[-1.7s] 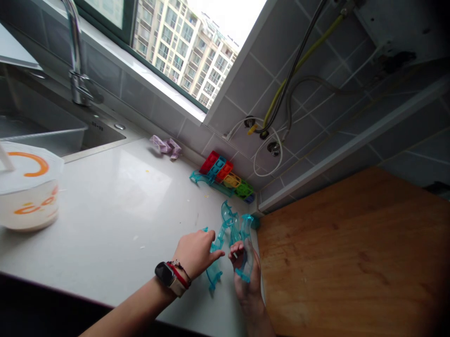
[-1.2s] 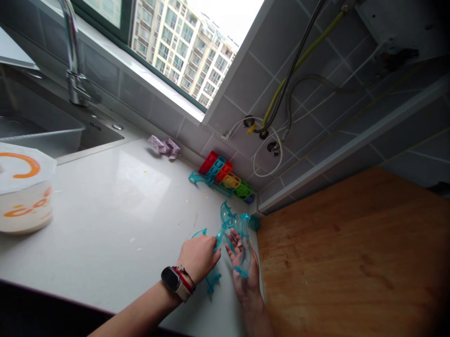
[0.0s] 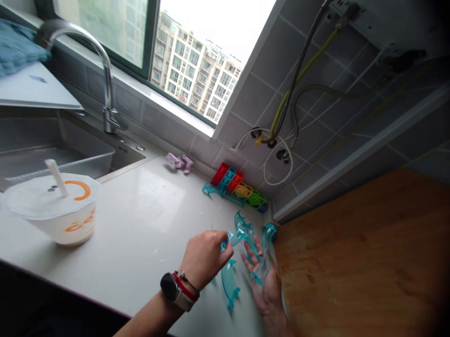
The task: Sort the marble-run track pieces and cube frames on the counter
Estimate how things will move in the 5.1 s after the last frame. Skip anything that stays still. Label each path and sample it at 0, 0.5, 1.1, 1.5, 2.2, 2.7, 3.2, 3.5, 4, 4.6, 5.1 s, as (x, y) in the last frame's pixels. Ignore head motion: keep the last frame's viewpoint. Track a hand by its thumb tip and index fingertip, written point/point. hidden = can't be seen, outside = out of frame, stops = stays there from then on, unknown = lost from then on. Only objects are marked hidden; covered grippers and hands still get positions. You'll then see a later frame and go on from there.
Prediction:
wavy translucent teal track piece: (265, 256) (275, 256) (276, 203) (280, 196) (241, 212) (229, 221) (241, 220) stops
curved translucent teal track piece: (237, 239) (228, 221) (218, 202) (216, 199) (213, 196) (217, 200) (217, 200) (217, 200) (216, 200) (213, 197) (200, 186)
curved translucent teal track piece: (210, 261) (210, 261) (210, 261) (210, 261) (210, 261) (210, 261) (210, 261) (209, 262) (207, 263) (204, 241) (224, 207)
left hand: (228, 243)/(224, 251) (217, 220)/(212, 230) (212, 213)/(205, 224) (210, 212)/(206, 221) (205, 208)/(196, 222) (208, 209)/(198, 222) (207, 208)/(199, 221) (206, 207)/(198, 221) (206, 206)/(198, 222) (202, 203)/(196, 217) (193, 198)/(189, 197)
right hand: (267, 248)/(258, 241) (266, 248)/(258, 253) (249, 210)/(239, 210) (246, 205)/(237, 205) (219, 219)/(222, 211) (215, 230)/(218, 219) (217, 235)/(219, 229) (213, 268)/(207, 248) (208, 263)/(205, 250) (211, 234)/(212, 235) (229, 212)/(228, 214)

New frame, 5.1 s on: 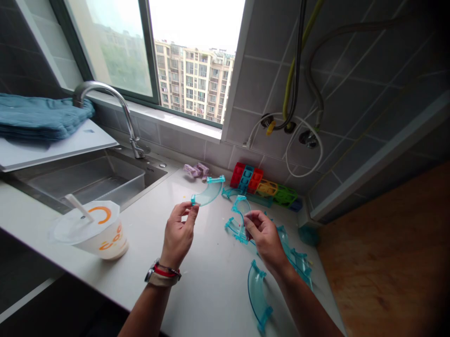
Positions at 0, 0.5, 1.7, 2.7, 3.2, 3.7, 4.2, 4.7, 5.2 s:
curved translucent teal track piece: (208, 194) (207, 222) (209, 251) (210, 255) (215, 253) (217, 255) (213, 256) (242, 209) (234, 213)
curved translucent teal track piece: (240, 212) (245, 213) (224, 250) (217, 256) (219, 256) (218, 258) (214, 261) (242, 215) (233, 219)
left hand: (201, 208)/(199, 207) (201, 207)/(196, 210) (216, 213)/(220, 221) (218, 214)/(224, 224) (221, 215)/(225, 226) (220, 215)/(225, 226) (216, 213)/(221, 215) (225, 223)/(222, 212) (223, 221)/(213, 210)
right hand: (245, 218)/(245, 219) (248, 215)/(250, 216) (234, 241)/(225, 249) (227, 245)/(217, 249) (231, 233)/(228, 232) (229, 235)/(223, 232) (227, 244)/(224, 241) (258, 212)/(258, 213) (250, 216)/(248, 217)

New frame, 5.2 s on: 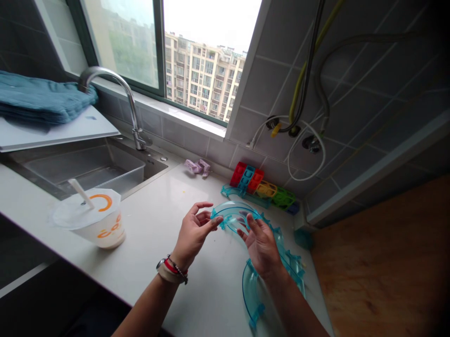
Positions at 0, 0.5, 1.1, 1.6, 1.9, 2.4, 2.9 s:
curved translucent teal track piece: (234, 211) (235, 210) (215, 206) (213, 213) (208, 204) (244, 192) (212, 209)
curved translucent teal track piece: (234, 216) (235, 216) (215, 210) (215, 217) (210, 207) (245, 195) (214, 211)
left hand: (223, 217)/(213, 206) (223, 217)/(215, 210) (203, 206)/(196, 204) (204, 213)/(202, 204) (199, 218)/(195, 205) (227, 264)/(230, 253) (228, 269)/(230, 259)
right hand: (251, 214)/(248, 216) (250, 215)/(246, 215) (246, 217)/(242, 221) (219, 227)/(218, 207) (222, 212)/(216, 195) (254, 191)/(241, 182) (220, 200)/(205, 199)

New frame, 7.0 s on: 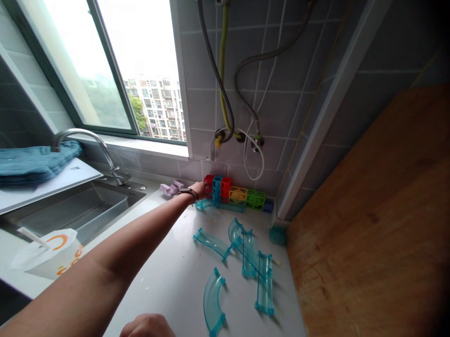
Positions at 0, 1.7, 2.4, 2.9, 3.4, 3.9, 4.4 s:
left hand: (210, 194)/(209, 190) (202, 198)/(198, 197) (198, 222)/(191, 210) (162, 290)/(170, 291) (149, 288)/(160, 288) (157, 302)/(166, 302) (159, 300)/(167, 303)

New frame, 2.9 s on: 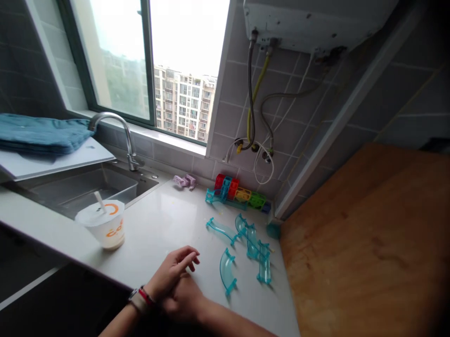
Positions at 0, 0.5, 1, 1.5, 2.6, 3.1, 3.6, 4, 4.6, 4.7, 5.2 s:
straight translucent teal track piece: (255, 248) (255, 248) (255, 248) (254, 246) (252, 227) (258, 234) (264, 240) (266, 235) (223, 223) (217, 224) (202, 221)
straight translucent teal track piece: (264, 263) (264, 263) (264, 263) (264, 263) (264, 263) (264, 263) (264, 263) (270, 259) (207, 237) (201, 238) (193, 232)
left hand: (196, 254)/(198, 257) (185, 252)/(188, 255) (191, 262)/(194, 266) (191, 262)/(194, 266) (190, 261)/(193, 265) (192, 262)/(193, 265) (190, 263)/(193, 265) (188, 263)/(192, 264) (196, 229)/(204, 227) (191, 225)/(202, 229) (185, 231)/(192, 235)
right hand: (161, 297)/(158, 297) (210, 247)/(212, 262) (249, 237)/(250, 232) (252, 243)/(254, 240) (245, 219)/(248, 217) (252, 229)/(256, 229) (262, 245)/(267, 245) (262, 240)/(266, 240) (225, 217)/(228, 217) (215, 220)/(218, 217) (206, 213)/(206, 216)

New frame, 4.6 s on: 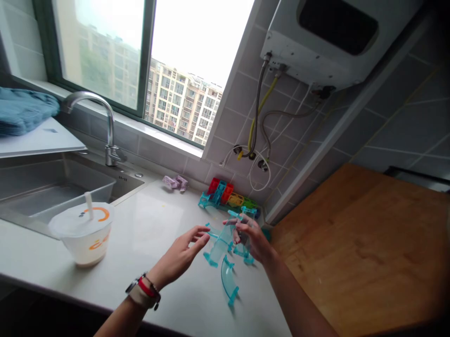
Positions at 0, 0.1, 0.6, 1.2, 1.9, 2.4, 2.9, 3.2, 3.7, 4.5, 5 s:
straight translucent teal track piece: (238, 229) (234, 231) (214, 228) (211, 223) (219, 212) (217, 219) (216, 219) (217, 220) (212, 218) (213, 219) (216, 222)
straight translucent teal track piece: (220, 245) (216, 247) (201, 240) (182, 224) (199, 220) (201, 233) (203, 232) (204, 226) (205, 221) (206, 222) (209, 225)
left hand: (208, 237)/(212, 234) (202, 233)/(210, 237) (192, 238)/(196, 243) (187, 228)/(182, 236) (188, 231)/(191, 231) (187, 232)/(192, 233) (191, 235)/(195, 237) (192, 235)/(196, 236) (200, 238)/(193, 225) (205, 243)/(198, 225) (208, 248)/(201, 228)
right hand: (236, 224)/(236, 223) (228, 226)/(228, 223) (213, 219)/(212, 222) (221, 206)/(210, 212) (219, 225)/(219, 207) (215, 234)/(214, 212) (214, 234)/(212, 213) (212, 234)/(215, 212) (213, 227)/(215, 210) (220, 219)/(218, 202) (221, 218)/(221, 205)

